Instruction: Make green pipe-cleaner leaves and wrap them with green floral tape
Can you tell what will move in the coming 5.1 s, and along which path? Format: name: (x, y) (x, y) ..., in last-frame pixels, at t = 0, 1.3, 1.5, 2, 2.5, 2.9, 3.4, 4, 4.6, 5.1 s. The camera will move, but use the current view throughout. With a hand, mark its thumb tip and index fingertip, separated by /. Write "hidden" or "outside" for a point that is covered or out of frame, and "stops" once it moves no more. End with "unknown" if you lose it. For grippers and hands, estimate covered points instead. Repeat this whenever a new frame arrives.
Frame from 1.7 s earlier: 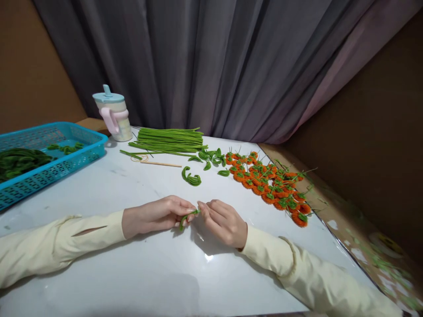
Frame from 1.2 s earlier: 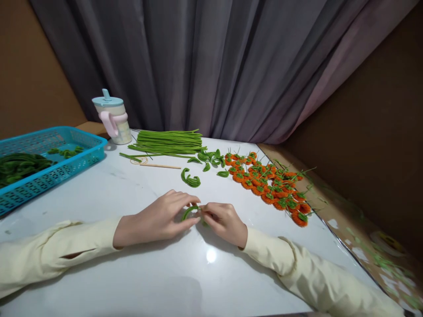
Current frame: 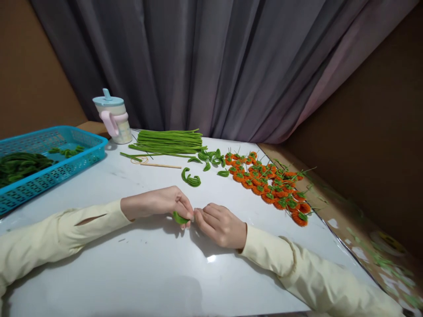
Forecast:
green pipe-cleaner leaf: (180, 218) hidden hidden (186, 206) (188, 209) (181, 220) (195, 185) (176, 212) (175, 213) (181, 215)
left hand: (194, 218)/(191, 224) (187, 202)/(195, 210) (192, 203)/(193, 210) (197, 207)/(193, 213) (198, 211)/(193, 217) (193, 213)/(190, 219) (196, 195)/(192, 197) (190, 214)/(190, 213) (194, 214)/(186, 216) (197, 215)/(186, 219)
right hand: (199, 220)/(193, 216) (198, 210)/(195, 212) (197, 214)/(196, 217) (201, 219)/(201, 217) (200, 221)/(201, 222) (205, 215)/(196, 218) (197, 197)/(199, 203) (197, 212)/(193, 215) (194, 213)/(191, 215) (194, 210)/(195, 215)

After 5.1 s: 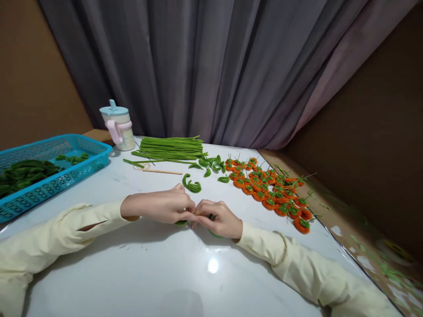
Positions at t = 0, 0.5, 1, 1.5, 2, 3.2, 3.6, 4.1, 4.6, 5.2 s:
green pipe-cleaner leaf: (181, 222) (181, 222) (181, 222) (180, 222) (184, 240) (182, 233) (184, 234) (181, 238) (180, 239) (178, 237)
roll of green floral tape: (217, 232) (217, 231) (217, 230) (217, 228) (223, 231) (225, 230) (225, 231) stops
left hand: (197, 221)/(186, 226) (179, 212)/(181, 224) (198, 218)/(187, 223) (201, 207)/(187, 215) (199, 223)/(194, 232) (202, 211)/(194, 224) (201, 214)/(193, 223) (201, 218)/(193, 227) stops
right hand: (194, 216)/(195, 222) (194, 217)/(193, 220) (194, 216)/(193, 220) (197, 215)/(196, 217) (202, 231)/(204, 231) (202, 218)/(200, 223) (201, 218)/(200, 225) (201, 221)/(202, 230) (203, 221)/(206, 231) (202, 222)/(204, 233)

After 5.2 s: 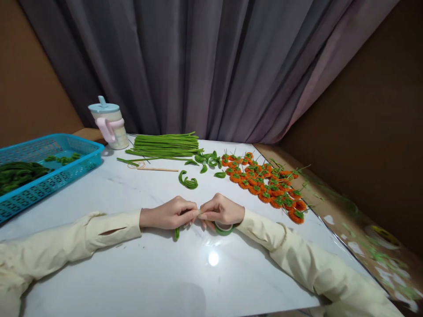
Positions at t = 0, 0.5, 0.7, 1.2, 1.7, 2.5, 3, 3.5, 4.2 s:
green pipe-cleaner leaf: (176, 232) (178, 229) (178, 230) (193, 186) (197, 185) (202, 188) (202, 190) (200, 193) (196, 187)
roll of green floral tape: (223, 226) (222, 226) (221, 223) (218, 213) (217, 211) (217, 211) (216, 212) (212, 206) (212, 206)
left hand: (198, 213)/(190, 223) (198, 208)/(189, 218) (199, 207)/(190, 218) (191, 177)/(197, 182) (186, 184)/(193, 180) (184, 183)/(189, 187) (188, 183)/(187, 188) (191, 185)/(187, 191) (193, 192)/(191, 195)
right hand: (200, 217)/(202, 227) (198, 211)/(205, 223) (198, 205)/(199, 216) (194, 192)/(191, 184) (196, 188)/(194, 192) (196, 189)/(193, 194) (196, 190)/(194, 195) (193, 199)/(192, 188) (202, 193)/(195, 193)

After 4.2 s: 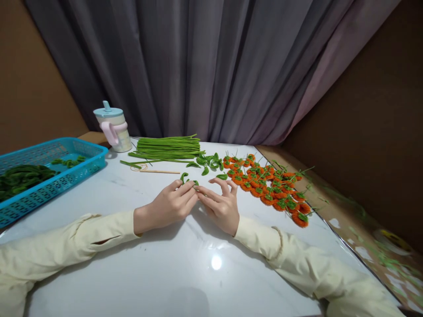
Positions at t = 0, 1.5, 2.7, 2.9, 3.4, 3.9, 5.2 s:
green pipe-cleaner leaf: (197, 190) (185, 171) hidden hidden hidden hidden hidden
left hand: (194, 195)/(192, 198) (193, 166)/(190, 171) (198, 174)/(197, 172) (196, 198)/(194, 186) (190, 185)/(190, 185) (187, 182)/(188, 174) (189, 195)/(194, 194)
right hand: (202, 195)/(195, 196) (201, 198)/(193, 196) (202, 195)/(206, 192) (202, 199)/(207, 200) (201, 196)/(203, 199) (198, 198)/(200, 201) (199, 194)/(203, 198)

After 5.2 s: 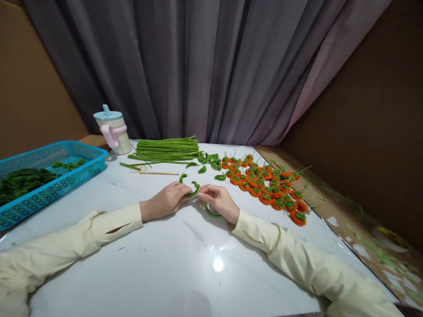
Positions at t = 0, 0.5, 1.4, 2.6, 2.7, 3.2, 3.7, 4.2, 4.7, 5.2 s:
left hand: (188, 195)/(193, 194) (186, 194)/(193, 193) (184, 195)/(197, 195) (184, 198)/(197, 198) (185, 197)/(197, 197) (193, 200)/(196, 198) (192, 194)/(196, 196) (193, 193)/(195, 197) (194, 194)/(197, 197) (196, 200)/(193, 207)
right hand: (198, 194)/(202, 198) (197, 191)/(199, 194) (197, 192)/(200, 193) (198, 195)/(199, 187) (198, 196)/(198, 191) (197, 196)/(200, 195) (197, 195)/(200, 194) (199, 197)/(200, 194) (199, 200)/(201, 196) (197, 202)/(201, 204)

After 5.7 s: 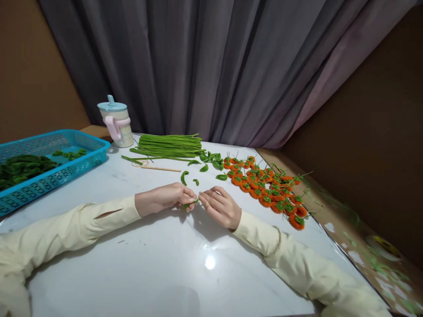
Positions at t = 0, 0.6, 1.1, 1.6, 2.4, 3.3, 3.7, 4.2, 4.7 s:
green pipe-cleaner leaf: (188, 206) (194, 192) (187, 204) hidden hidden hidden hidden (184, 204) (184, 206)
left hand: (194, 204)/(192, 207) (201, 197)/(200, 191) (198, 200)/(196, 207) (200, 196)/(201, 190) (190, 194)/(188, 201) (194, 194)/(196, 194) (190, 190)/(193, 199) (198, 193)/(192, 205) (197, 199)/(192, 210)
right hand: (204, 205)/(196, 204) (205, 192)/(204, 198) (202, 201)/(197, 201) (201, 196)/(200, 202) (197, 197)/(198, 197) (199, 194)/(198, 197) (199, 196)/(198, 198) (198, 194)/(197, 191) (198, 199)/(199, 200)

